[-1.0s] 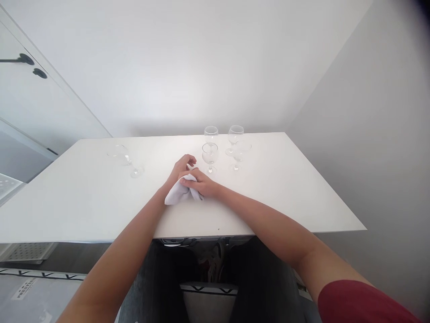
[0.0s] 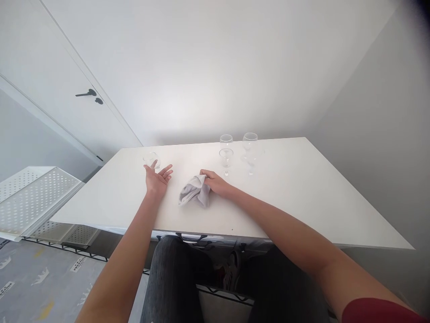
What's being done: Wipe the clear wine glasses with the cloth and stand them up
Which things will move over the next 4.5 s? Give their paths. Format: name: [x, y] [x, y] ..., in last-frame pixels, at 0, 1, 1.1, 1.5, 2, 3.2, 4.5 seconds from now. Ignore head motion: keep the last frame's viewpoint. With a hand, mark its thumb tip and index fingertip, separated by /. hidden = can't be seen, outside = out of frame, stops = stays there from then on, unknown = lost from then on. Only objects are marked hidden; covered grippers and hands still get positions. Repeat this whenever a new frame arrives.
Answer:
white cloth: [196, 190] [192, 184] [192, 184] [197, 180] [198, 179] [197, 180] [210, 175]
clear wine glass: [152, 162] [181, 181] [180, 182] [181, 181] [182, 181] [189, 181] [205, 177]
left hand: [143, 164]/[157, 161] [192, 190]/[186, 176] [191, 189]/[185, 176] [190, 187]/[183, 176] [189, 186]/[182, 176] [190, 184]/[189, 183] [192, 188]/[192, 191]
right hand: [200, 182]/[205, 182] [195, 191]/[192, 164] [197, 191]/[191, 163] [203, 187]/[203, 173] [204, 185]/[204, 172] [207, 189]/[203, 182] [214, 173]/[216, 164]

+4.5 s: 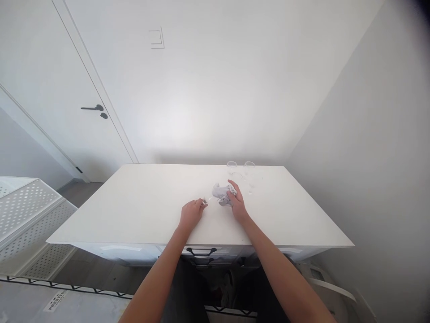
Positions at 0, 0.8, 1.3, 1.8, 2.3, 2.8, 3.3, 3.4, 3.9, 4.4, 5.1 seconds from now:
white cloth: [223, 193] [214, 198] [217, 199] [212, 209] [198, 195] [201, 189] [198, 196] [201, 195] [198, 213] [195, 221] [205, 207]
clear wine glass: [214, 195] [207, 197] [209, 199] [207, 205] [202, 197] [198, 190] [190, 195] [191, 195] [190, 199] stops
left hand: [204, 204]/[202, 207] [210, 210]/[205, 219] [209, 205]/[204, 215] [209, 213]/[201, 221] [205, 206]/[203, 207] [197, 197]/[197, 208] [201, 203]/[198, 197] [202, 204]/[197, 192] [196, 204]/[194, 192] [192, 201]/[196, 193] [187, 198]/[190, 189]
right hand: [228, 192]/[227, 184] [232, 194]/[220, 194] [220, 204]/[214, 200] [208, 197]/[210, 199] [195, 204]/[187, 196] [203, 189]/[198, 194] [201, 199]/[198, 201] [201, 200]/[198, 204] [199, 208]/[195, 203] [197, 216]/[198, 208] [211, 202]/[215, 209]

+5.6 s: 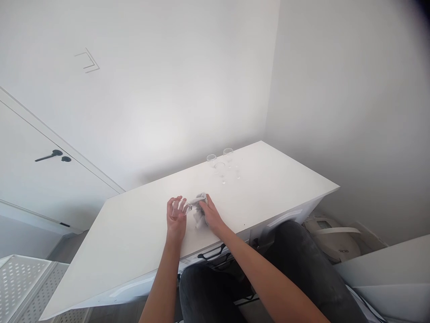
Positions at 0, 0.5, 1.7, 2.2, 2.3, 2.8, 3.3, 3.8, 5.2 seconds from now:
white cloth: [198, 209] [200, 207] [198, 212] [206, 211] [204, 217] [194, 227] [198, 227] [226, 210] [256, 207]
clear wine glass: [182, 207] [184, 205] [184, 206] [189, 208] [186, 207] [184, 209] [191, 204] [236, 182] [242, 181]
left hand: [180, 213]/[175, 200] [186, 210]/[179, 199] [186, 212]/[179, 200] [190, 214]/[183, 200] [187, 213]/[180, 197] [184, 212]/[178, 196] [185, 211]/[182, 195] [193, 211]/[183, 224] [190, 211]/[180, 223]
right hand: [200, 200]/[199, 200] [210, 194]/[204, 200] [207, 194]/[203, 199] [219, 195]/[215, 202] [211, 198]/[210, 207] [196, 225]/[192, 221] [201, 230]/[194, 213] [229, 209]/[227, 193] [262, 204]/[254, 201]

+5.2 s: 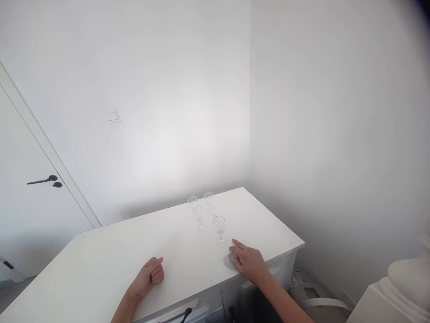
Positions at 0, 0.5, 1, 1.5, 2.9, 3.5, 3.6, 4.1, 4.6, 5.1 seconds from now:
white cloth: [231, 260] [238, 244] [237, 235] [236, 239] [226, 238] [200, 240] [191, 243] [149, 258] [144, 260] [161, 259]
clear wine glass: [220, 227] [220, 227] [220, 227] [220, 227] [221, 228] [197, 227] [185, 230] [139, 245] [133, 249] [130, 250]
clear wine glass: [198, 215] [198, 215] [198, 215] [198, 215] [199, 214] [163, 231] [146, 239] [109, 255] [110, 259] [110, 260]
clear wine glass: [193, 205] [193, 205] [193, 205] [193, 205] [194, 206] [156, 225] [141, 232] [105, 247] [112, 248] [112, 247]
clear wine glass: [214, 210] [214, 210] [214, 210] [214, 210] [215, 211] [193, 215] [181, 219] [137, 233] [131, 236] [130, 238]
left hand: [161, 256]/[148, 272] [161, 256]/[150, 271] [163, 255]/[152, 270] [168, 253]/[155, 273] [205, 226]/[203, 216] [170, 241]/[168, 240] [154, 249]/[152, 247] [122, 266]/[123, 258] [121, 271]/[126, 255] [107, 287]/[111, 270]
right hand: [237, 257]/[230, 252] [245, 244]/[234, 236] [241, 234]/[236, 230] [232, 238]/[230, 229] [220, 243]/[215, 230] [195, 241]/[194, 239] [184, 245]/[184, 244] [141, 260]/[142, 257] [135, 264]/[138, 259] [161, 256]/[159, 247]

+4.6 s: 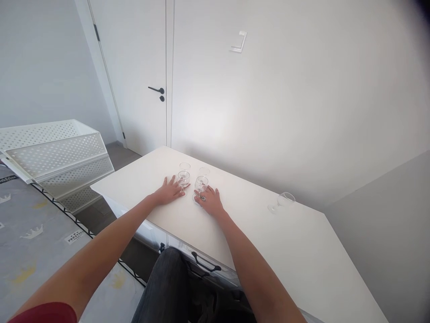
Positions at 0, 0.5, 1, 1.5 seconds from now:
white cloth: [200, 198] [212, 208] [269, 226] [250, 219]
left hand: [184, 192]/[189, 183] [174, 196]/[178, 186] [157, 193]/[156, 190] [156, 195]/[156, 194]
right hand: [195, 196]/[195, 193] [214, 207]/[213, 197] [273, 224]/[270, 214] [254, 218]/[249, 208]

